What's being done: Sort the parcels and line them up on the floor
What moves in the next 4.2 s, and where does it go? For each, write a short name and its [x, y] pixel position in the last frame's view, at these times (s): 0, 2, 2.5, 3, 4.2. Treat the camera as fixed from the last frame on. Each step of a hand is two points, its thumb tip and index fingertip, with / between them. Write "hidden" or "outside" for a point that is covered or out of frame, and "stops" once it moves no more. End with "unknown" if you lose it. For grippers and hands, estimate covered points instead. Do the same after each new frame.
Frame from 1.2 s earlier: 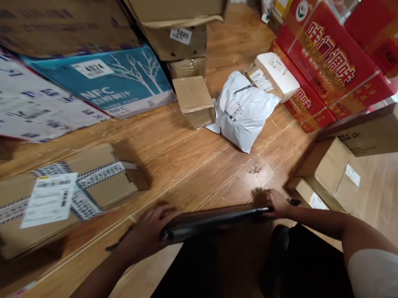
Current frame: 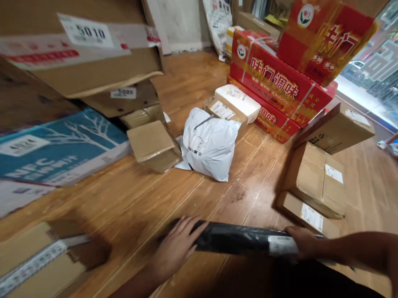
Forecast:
long black plastic-wrapped parcel: [243, 240] [244, 205] stops
large pale grey mailer bag: [208, 145] [212, 242] [205, 246] stops
small square cardboard box: [154, 147] [154, 147] [145, 141] [154, 220] [157, 224]
small flat white mailer: hidden [179, 150] [179, 150] [179, 150] [165, 207]
left hand: [186, 242]/[206, 224] [143, 215]/[146, 214] [170, 142]/[144, 146] [126, 254]/[140, 246] [141, 209]/[135, 196]
right hand: [294, 258]/[283, 238] [212, 211]/[222, 217] [204, 226]/[203, 217] [193, 169]/[192, 160] [165, 234]/[165, 217]

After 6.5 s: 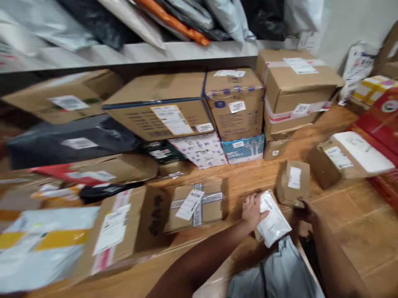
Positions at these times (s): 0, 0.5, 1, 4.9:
small flat white mailer: [272, 219] [256, 238] [259, 245] [259, 245]
left hand: [269, 212]/[262, 194] [250, 215]/[245, 219] [292, 223]/[281, 196] unknown

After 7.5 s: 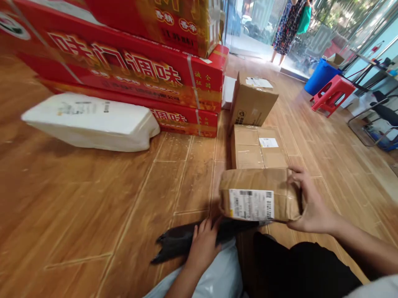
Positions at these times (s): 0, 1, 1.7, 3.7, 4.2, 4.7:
long black plastic-wrapped parcel: [218, 233] [225, 215] [235, 225] [191, 210] stops
crumpled taped cardboard box: [260, 195] [291, 227] [277, 240] hidden hidden hidden
white foam box: [93, 121] [93, 121] [93, 121] [88, 120] [65, 133] hidden
left hand: [212, 248]/[220, 220] [223, 227]/[226, 208] [185, 253]/[190, 232] [127, 133]/[98, 118] [61, 140]/[20, 144] unknown
right hand: [284, 216]/[286, 184] [319, 237]/[317, 214] [304, 245]/[298, 227] [205, 215]/[203, 186] stops

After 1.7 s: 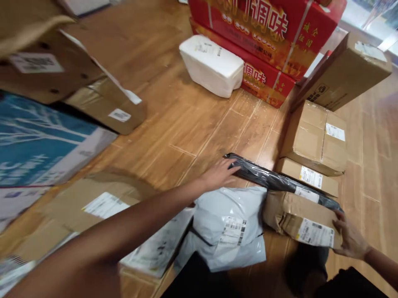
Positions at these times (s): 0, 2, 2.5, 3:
long black plastic-wrapped parcel: [280, 182] [252, 151] stops
white foam box: [211, 65] [208, 59] [194, 66] hidden
left hand: [234, 180]/[239, 169] [224, 76]/[212, 58] [193, 67]/[175, 63] unknown
right hand: [327, 243]/[328, 224] [248, 166]/[252, 145] stops

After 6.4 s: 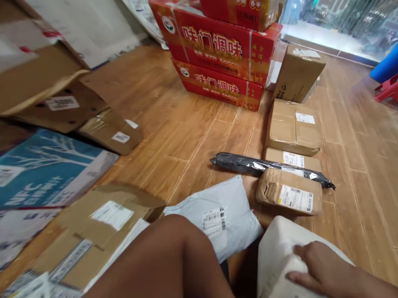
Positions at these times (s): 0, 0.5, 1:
large pale grey mailer bag: [215, 219] [214, 233] [217, 228]
small flat white mailer: [127, 244] [127, 244] [140, 253]
white foam box: [295, 261] [299, 241] [299, 241]
right hand: [283, 273]/[293, 267] [250, 222]/[252, 231] [231, 201]/[243, 208]

